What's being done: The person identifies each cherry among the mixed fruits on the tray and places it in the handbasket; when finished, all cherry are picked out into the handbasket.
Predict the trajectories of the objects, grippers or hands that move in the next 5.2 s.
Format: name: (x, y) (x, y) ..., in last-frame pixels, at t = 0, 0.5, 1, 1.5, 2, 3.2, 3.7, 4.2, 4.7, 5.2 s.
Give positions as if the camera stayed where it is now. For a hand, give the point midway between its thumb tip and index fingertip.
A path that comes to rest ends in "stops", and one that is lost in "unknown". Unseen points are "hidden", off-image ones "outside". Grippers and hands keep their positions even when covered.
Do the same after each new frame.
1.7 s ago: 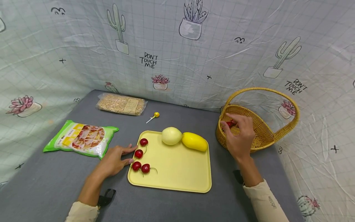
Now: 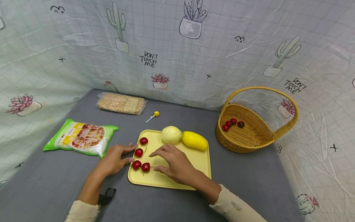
red cherry: (145, 167) (145, 167) (147, 166) (152, 159) (163, 147) (204, 123) (220, 118) (230, 117) (234, 117) (237, 119)
right hand: (150, 165) (144, 170) (146, 169) (151, 162) (160, 150) (201, 124) (219, 119) (229, 117) (232, 116) (236, 119)

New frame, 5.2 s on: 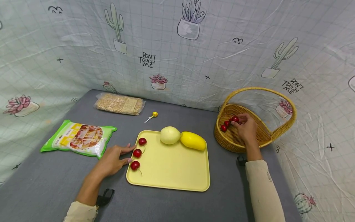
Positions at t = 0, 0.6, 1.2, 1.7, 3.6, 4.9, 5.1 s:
red cherry: (235, 120) (234, 125) stops
right hand: (234, 119) (233, 126) (233, 126) (243, 114) (164, 143) (133, 167) (132, 168)

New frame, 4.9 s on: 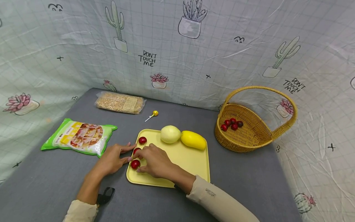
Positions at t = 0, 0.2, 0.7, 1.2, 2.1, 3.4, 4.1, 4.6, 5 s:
red cherry: (135, 164) (136, 165) (142, 165) (150, 159) (181, 134) (229, 118) (231, 121) (231, 127) (231, 128)
right hand: (133, 166) (133, 167) (140, 168) (147, 162) (179, 136) (227, 118) (230, 121) (230, 127) (230, 128)

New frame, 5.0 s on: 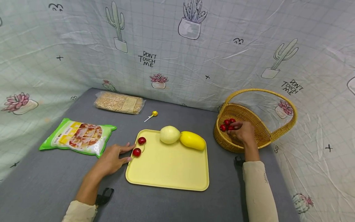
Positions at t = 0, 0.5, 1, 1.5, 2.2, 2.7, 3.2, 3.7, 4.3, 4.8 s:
red cherry: (136, 152) (136, 152) (136, 152) (136, 152) (136, 152) (136, 152) (136, 152) (137, 152) (141, 149) (152, 143)
right hand: (229, 129) (236, 116) (237, 111) (208, 118) (168, 138) (146, 152) (138, 154) (135, 153) (139, 151) (150, 143)

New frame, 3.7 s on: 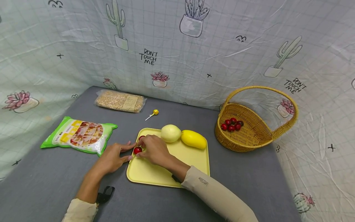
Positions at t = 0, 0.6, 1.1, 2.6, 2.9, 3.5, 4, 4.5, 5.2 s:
red cherry: (138, 150) (142, 148) (153, 141) (216, 119) (226, 118) (241, 117) (246, 116) (248, 119) (248, 125)
right hand: (136, 152) (140, 149) (151, 142) (215, 119) (224, 118) (240, 116) (245, 116) (248, 118) (245, 125)

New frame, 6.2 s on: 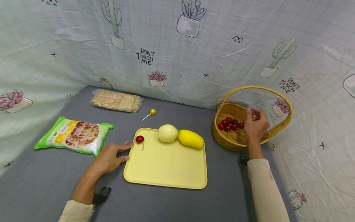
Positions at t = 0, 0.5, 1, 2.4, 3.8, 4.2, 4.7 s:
red cherry: (140, 139) (140, 139) (140, 139) (140, 139) (143, 140) (148, 135) (165, 127)
right hand: (250, 108) (235, 109) (203, 116) (142, 140) (140, 143) (146, 137) (161, 129)

